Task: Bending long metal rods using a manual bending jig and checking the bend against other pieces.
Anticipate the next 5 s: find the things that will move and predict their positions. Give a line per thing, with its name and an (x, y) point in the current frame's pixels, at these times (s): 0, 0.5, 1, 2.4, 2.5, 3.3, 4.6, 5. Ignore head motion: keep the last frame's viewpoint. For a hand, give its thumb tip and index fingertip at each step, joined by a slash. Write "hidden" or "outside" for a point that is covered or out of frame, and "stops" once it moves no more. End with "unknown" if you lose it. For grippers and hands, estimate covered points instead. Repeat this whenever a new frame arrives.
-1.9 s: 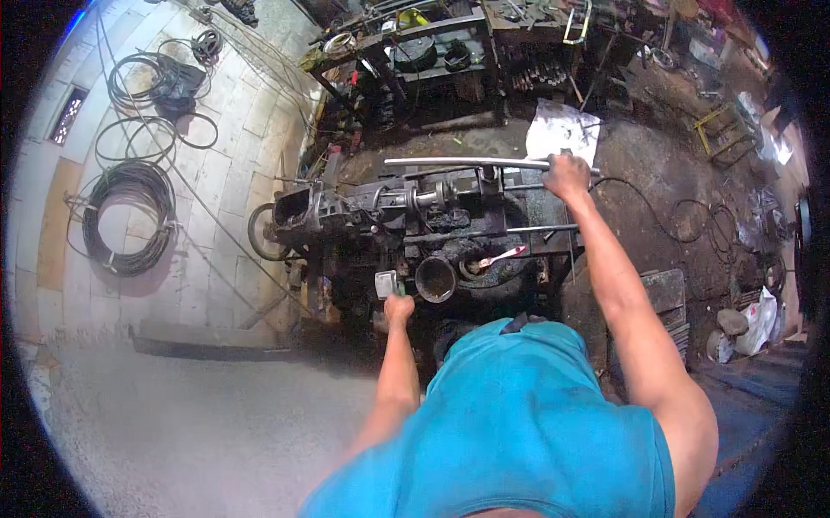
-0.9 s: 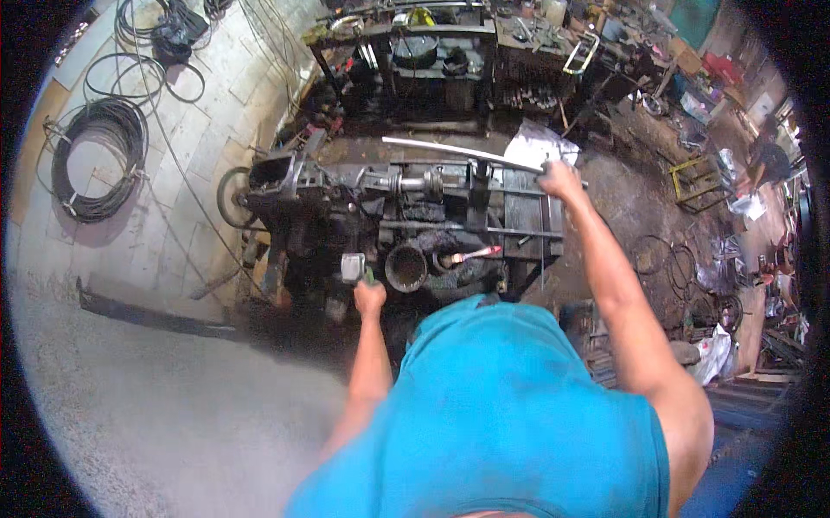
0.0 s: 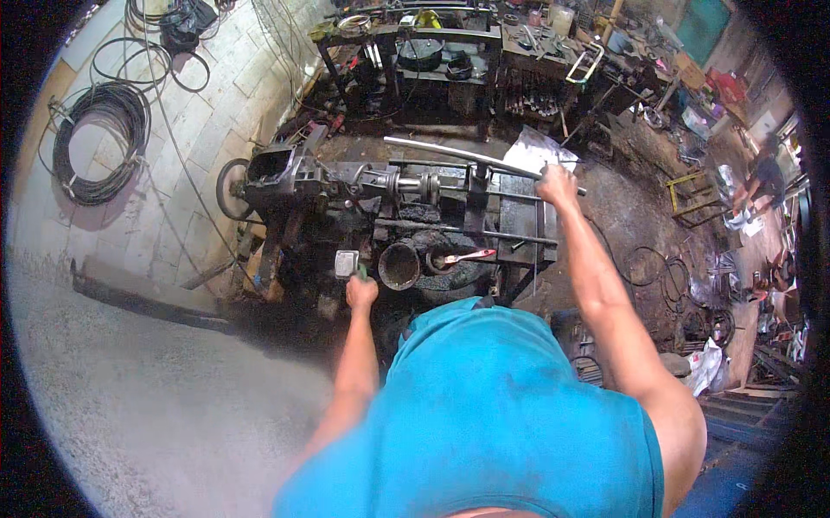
long silver vise handle bar: (485, 159) (490, 160) (482, 161) (545, 173) (543, 174) (537, 176) (523, 182) (523, 182)
left hand: (369, 276)/(364, 276) (368, 278)/(362, 276) (356, 279)/(352, 282) (368, 297)/(367, 299) (360, 298)/(358, 299) (441, 120)/(451, 123) (403, 277)/(413, 279) (405, 268)/(413, 268)
right hand: (546, 186)/(546, 178) (546, 185)/(547, 180) (543, 185)/(543, 181) (600, 201)/(605, 199) (600, 200)/(604, 198) (600, 206)/(602, 201) (595, 180)/(595, 174) (561, 180)/(558, 174)

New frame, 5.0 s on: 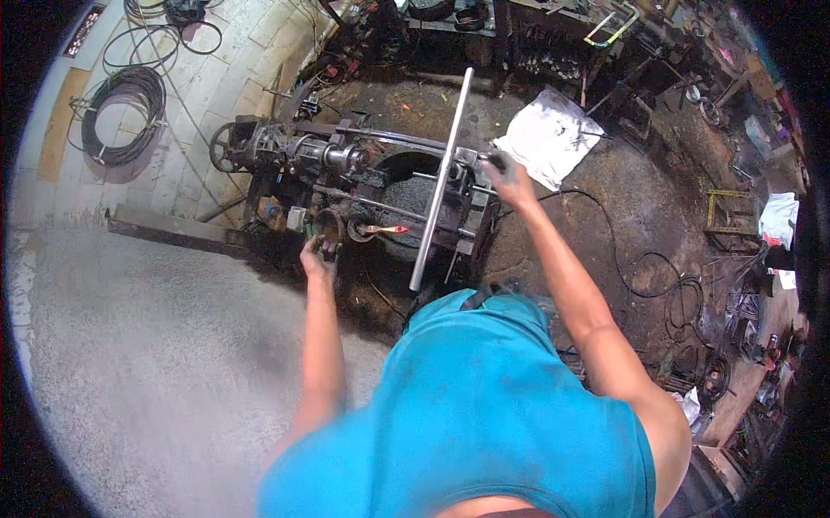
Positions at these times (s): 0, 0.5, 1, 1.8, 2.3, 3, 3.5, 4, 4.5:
thin steel rod: (477, 188) (477, 188) (479, 187) (481, 186) (533, 214) (520, 205) (524, 206) (504, 194) (494, 196)
left hand: (313, 236)/(320, 237) (304, 248)/(311, 247) (314, 250)/(320, 250) (336, 249)/(343, 250) (358, 218)/(365, 220) (419, 177)/(423, 180) (438, 185)/(440, 182) (448, 183)/(448, 183) (447, 179)/(447, 180)
right hand: (482, 167)/(490, 157) (455, 176)/(445, 153) (493, 182)/(492, 156) (505, 198)/(502, 185) (535, 230)/(534, 222) (498, 197)/(498, 192) (497, 193)/(498, 193) (484, 193)/(482, 196) (496, 207)/(498, 192)

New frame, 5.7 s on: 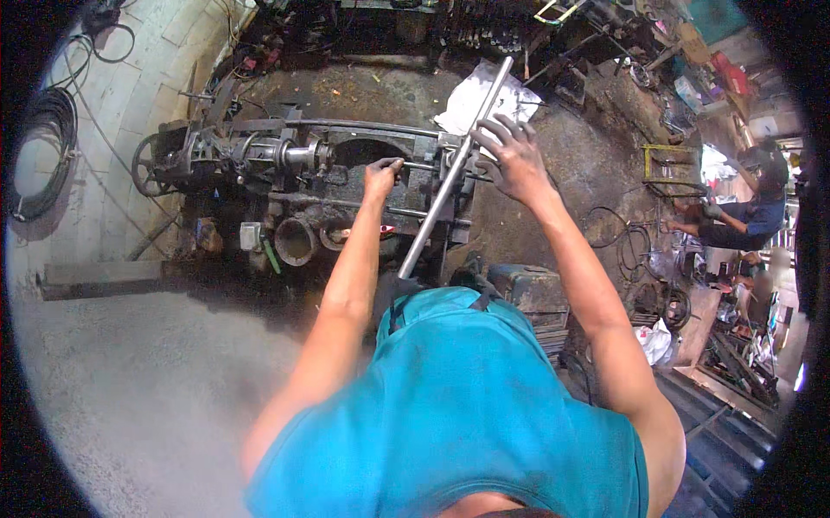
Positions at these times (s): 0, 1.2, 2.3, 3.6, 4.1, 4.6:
thin steel rod: (438, 168) (455, 169) (463, 171) (458, 171) stops
left hand: (402, 160)/(402, 161) (375, 235)/(377, 237) (414, 244)/(410, 238) (400, 159)/(396, 160) stops
right hand: (487, 159)/(480, 129) (484, 184)/(481, 170) (487, 186)/(482, 175) (483, 185)/(479, 177) (483, 189)/(480, 179) (490, 174)/(491, 161)

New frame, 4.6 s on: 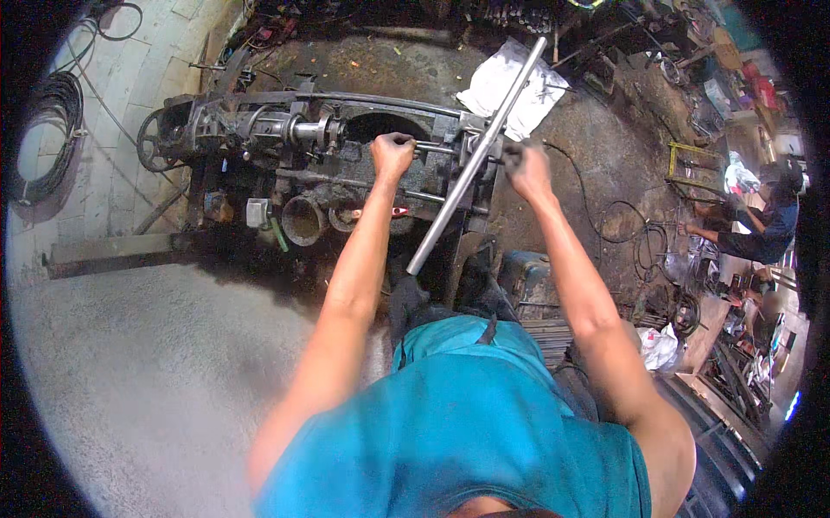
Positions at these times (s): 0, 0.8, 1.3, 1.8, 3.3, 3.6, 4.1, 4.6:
long silver vise handle bar: (481, 152) (477, 129) (490, 137) (474, 146) (466, 129) (474, 131) (479, 128) (487, 131)
left hand: (413, 140)/(410, 138) (415, 136)/(411, 133) (416, 136)/(414, 134) (416, 137)/(413, 135) (347, 207)/(345, 201) (322, 144)/(332, 139) (331, 83)/(332, 86) (379, 35)/(383, 32)
right hand: (513, 162)/(515, 149) (505, 153)/(516, 146) (521, 133)/(514, 112) (511, 141)/(502, 118) (562, 128)/(562, 112) (601, 108)/(591, 103) (618, 152)/(608, 167) (611, 229)/(596, 242)

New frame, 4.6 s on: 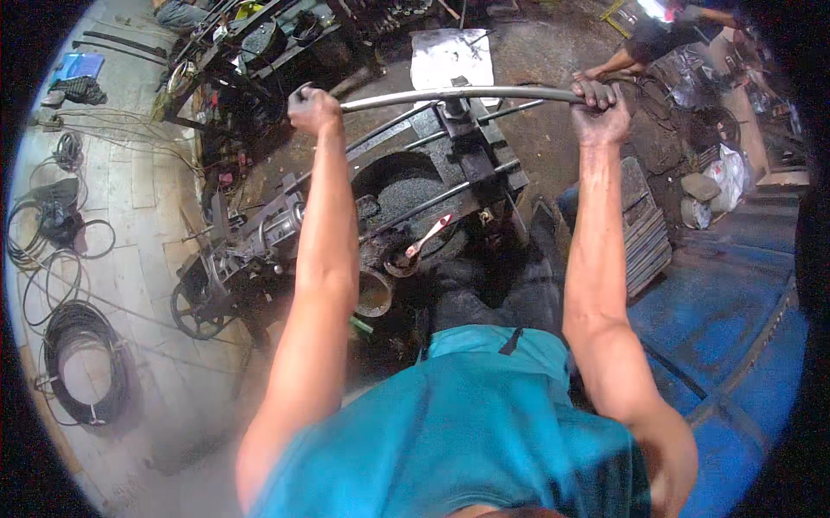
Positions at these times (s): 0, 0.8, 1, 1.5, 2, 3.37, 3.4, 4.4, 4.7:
long silver vise handle bar: (456, 92) (465, 96) (464, 97) (462, 92) (470, 90) stops
red-handled paintbrush: (427, 237) (427, 237) (427, 237) (427, 237) (385, 248) (373, 158) (360, 164) (346, 176) (362, 194)
left hand: (310, 92)/(312, 88) (328, 105)/(331, 108) (317, 115)/(316, 119) (415, 246)/(398, 235) (395, 239)/(387, 242) (397, 142)/(394, 154) (378, 152)/(377, 164) (364, 159)/(365, 174) (372, 185)/(373, 197)
right hand: (617, 87)/(616, 107) (607, 74)/(609, 89) (604, 73)/(601, 84) (500, 97)/(514, 89) stops

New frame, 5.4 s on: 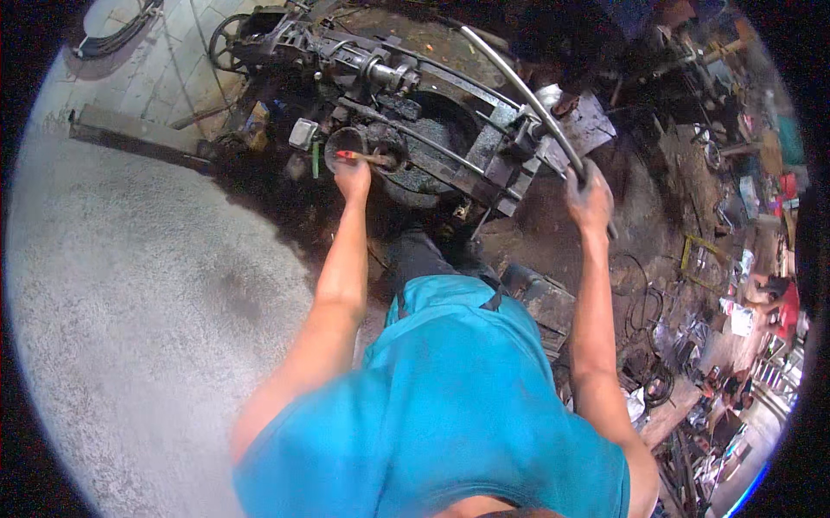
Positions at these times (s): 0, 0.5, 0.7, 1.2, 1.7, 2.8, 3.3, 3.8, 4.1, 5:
long silver vise handle bar: (550, 122) (545, 117) (539, 111) (529, 100) (540, 110) stops
green-handled lever: (315, 161) (317, 158) (316, 158) (322, 158) (317, 152) hidden (252, 131) hidden hidden hidden
flat dark metal tool: hidden hidden hidden hidden hidden (304, 67) (258, 56) (248, 45) (233, 53) (243, 54)
left hand: (359, 155)/(352, 160) (317, 170)/(309, 175) (321, 170)/(320, 176) (331, 174)/(332, 182) (325, 171)/(322, 182) (223, 35)/(220, 34) (231, 43)/(228, 43) (224, 49)/(222, 48) (226, 41)/(224, 43) (230, 52)/(226, 49)
right hand: (575, 170)/(590, 160) (604, 211)/(609, 203) (603, 208)/(616, 195) (573, 206)/(607, 198) (499, 211)/(512, 224) (276, 97)/(295, 92) (241, 79)/(258, 67) (234, 71)/(249, 58) (229, 65)/(235, 57) (230, 70)/(245, 60)

